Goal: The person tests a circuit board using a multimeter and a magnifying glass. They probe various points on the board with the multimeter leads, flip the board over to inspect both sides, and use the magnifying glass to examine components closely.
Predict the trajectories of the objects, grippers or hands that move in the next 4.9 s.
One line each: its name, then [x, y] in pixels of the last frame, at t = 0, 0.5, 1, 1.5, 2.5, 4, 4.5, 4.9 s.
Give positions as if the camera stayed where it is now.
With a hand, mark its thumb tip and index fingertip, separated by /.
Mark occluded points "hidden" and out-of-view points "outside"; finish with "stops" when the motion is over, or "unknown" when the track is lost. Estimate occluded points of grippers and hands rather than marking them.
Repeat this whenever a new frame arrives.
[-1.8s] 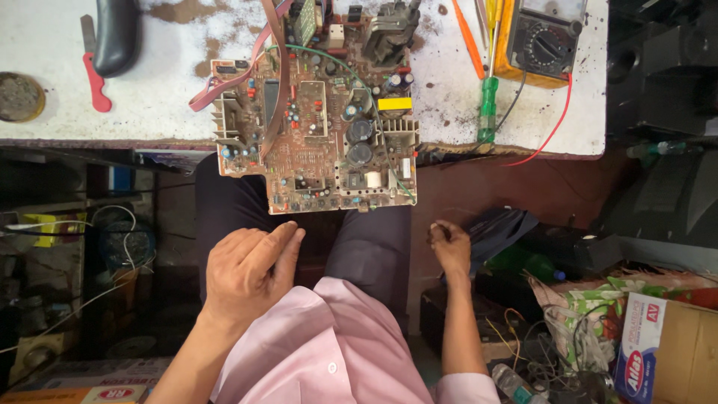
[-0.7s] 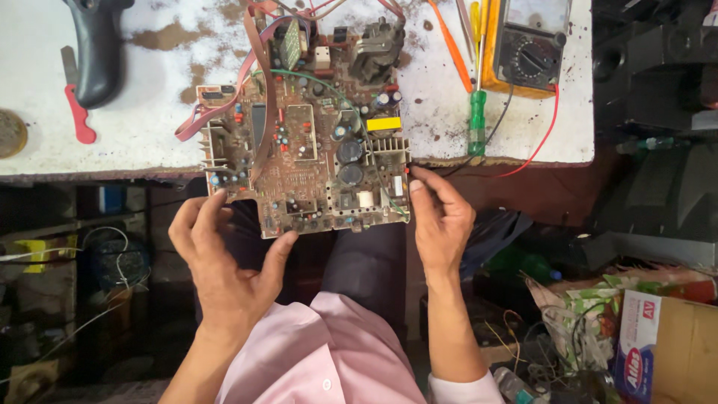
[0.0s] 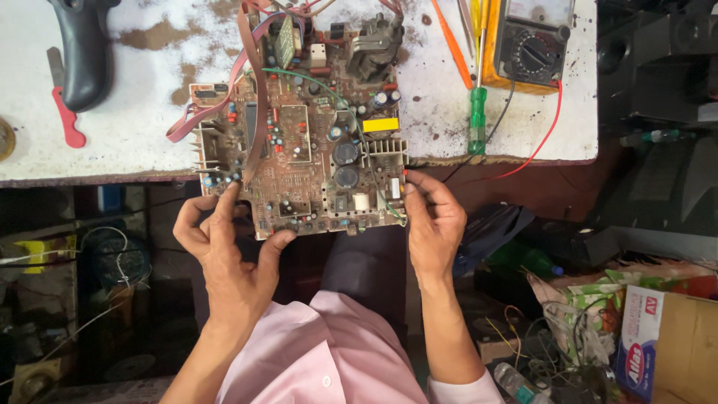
brown circuit board with attached wires: [301, 130] [301, 130] [304, 131] [314, 126] [317, 121] [323, 127] stops
black magnifying glass: [85, 31] [85, 31] [85, 31] [85, 31] hidden [370, 289] stops
left hand: [286, 233]/[230, 186] [284, 232]/[228, 186] [243, 211]/[213, 172] [213, 172]/[195, 143] unknown
right hand: [408, 188]/[406, 173] [406, 189]/[407, 172] [380, 208]/[391, 181] [361, 210]/[358, 191] [362, 209]/[356, 192] [372, 214]/[367, 199] stops

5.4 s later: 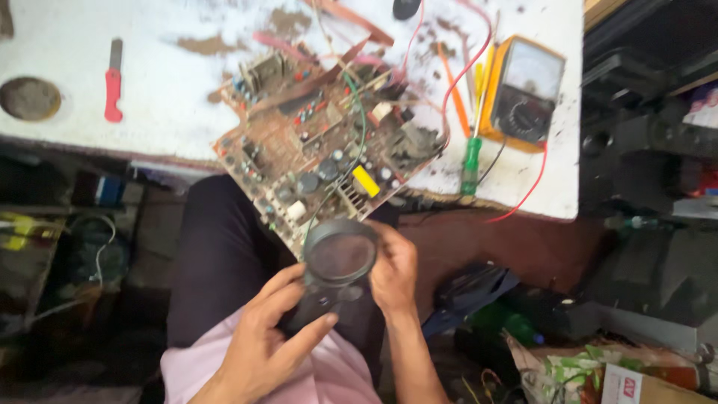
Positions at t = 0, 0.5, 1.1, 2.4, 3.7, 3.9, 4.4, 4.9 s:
brown circuit board with attached wires: [323, 140] [321, 144] [272, 153] [278, 100] [278, 47] stops
black magnifying glass: [332, 286] [262, 229] [145, 184] [338, 225] [326, 210] [338, 185] [334, 169] [335, 173]
left hand: [330, 323]/[315, 301] [284, 274]/[285, 258] [181, 228]/[178, 215] [324, 263]/[300, 244] [329, 246]/[316, 233] [342, 224]/[327, 215] [348, 211]/[336, 206] [348, 216]/[343, 191]
right hand: [369, 233]/[369, 220] [401, 159]/[436, 108] [333, 248]/[378, 202] [369, 193]/[379, 162] [402, 59]/[404, 16] [393, 10]/[371, 49] [365, 65]/[355, 58] [352, 128]/[358, 86]

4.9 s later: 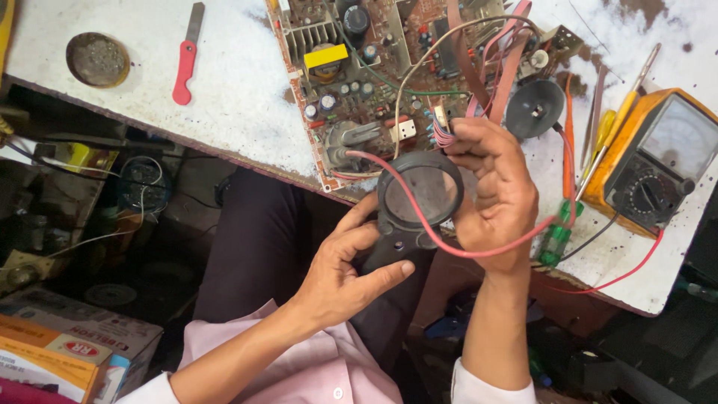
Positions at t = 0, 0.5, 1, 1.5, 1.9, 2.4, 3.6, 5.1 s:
right hand: [439, 176]/[463, 132] [398, 173]/[458, 130] [400, 168]/[455, 130] [400, 172]/[456, 129] [404, 178]/[455, 131] [403, 176]/[455, 132] [401, 177]/[454, 129] [407, 173]/[455, 130]

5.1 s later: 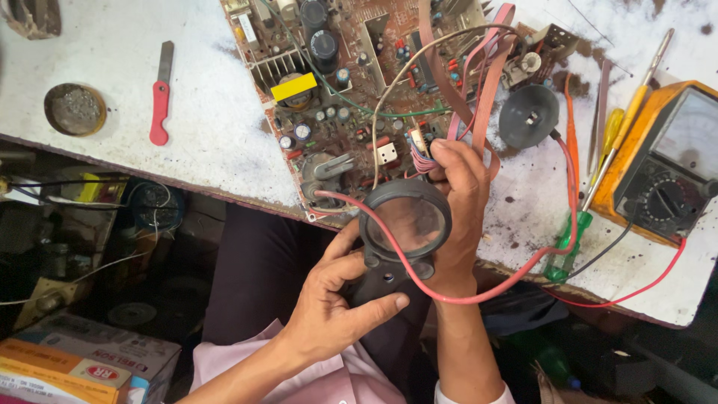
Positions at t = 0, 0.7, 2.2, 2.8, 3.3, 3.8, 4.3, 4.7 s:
black magnifying glass: [395, 255] [338, 314] [386, 249] [394, 255] stops
left hand: [403, 306]/[403, 264] [333, 353]/[318, 342] [390, 296]/[363, 286] [401, 297]/[397, 261] stops
right hand: [394, 193]/[440, 148] [393, 206]/[449, 157] [457, 205]/[446, 194] [429, 225]/[432, 208] [429, 228]/[432, 212] stops

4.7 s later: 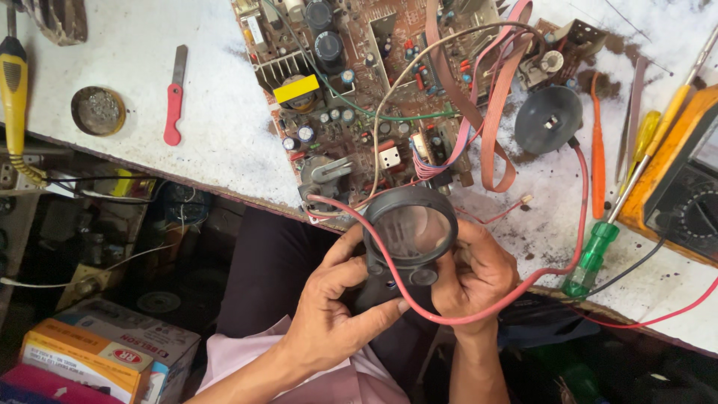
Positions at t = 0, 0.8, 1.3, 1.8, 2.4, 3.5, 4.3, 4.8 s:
brown circuit board with attached wires: [359, 83] [359, 83] [359, 83] [359, 83] [359, 83] [359, 83] [359, 83] [347, 167]
black magnifying glass: [397, 266] [397, 264] [365, 307] [261, 285] [107, 68] outside [270, 7] [278, 221]
left hand: [403, 312]/[402, 271] [402, 310]/[399, 276] [355, 347]/[334, 333] [267, 328]/[247, 320] [131, 127]/[102, 101] [187, 3]/outside [259, 93]/[251, 23] [288, 280]/[268, 227]
right hand: [439, 238]/[441, 223] [439, 237]/[441, 223] [434, 226]/[439, 208] [415, 248]/[417, 237] [453, 308]/[460, 296] [539, 324]/[543, 326] [448, 253]/[487, 228] [472, 219]/[488, 188]

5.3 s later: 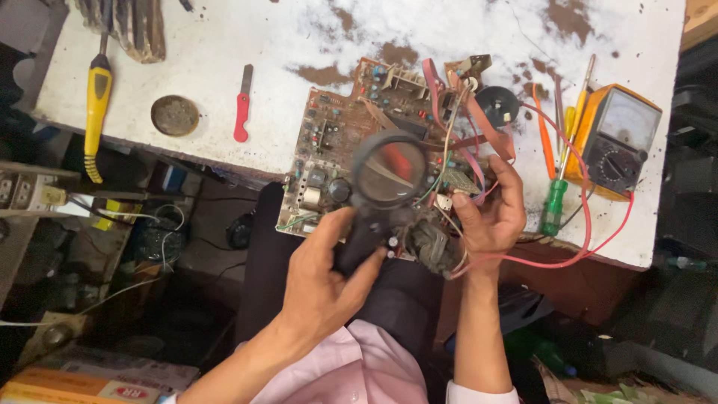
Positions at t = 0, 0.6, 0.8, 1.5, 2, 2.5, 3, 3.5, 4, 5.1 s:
black magnifying glass: [377, 210] [393, 210] [393, 210] [393, 213] [403, 209] [365, 217] [289, 200] [365, 201] [425, 191] [429, 191]
left hand: [377, 255]/[354, 212] [391, 250]/[371, 217] [393, 249]/[373, 219] [390, 252]/[373, 225] [397, 250]/[380, 222] [370, 256]/[348, 225] [316, 244]/[287, 218] [375, 250]/[351, 208] [420, 235]/[403, 194] [424, 236]/[410, 197]

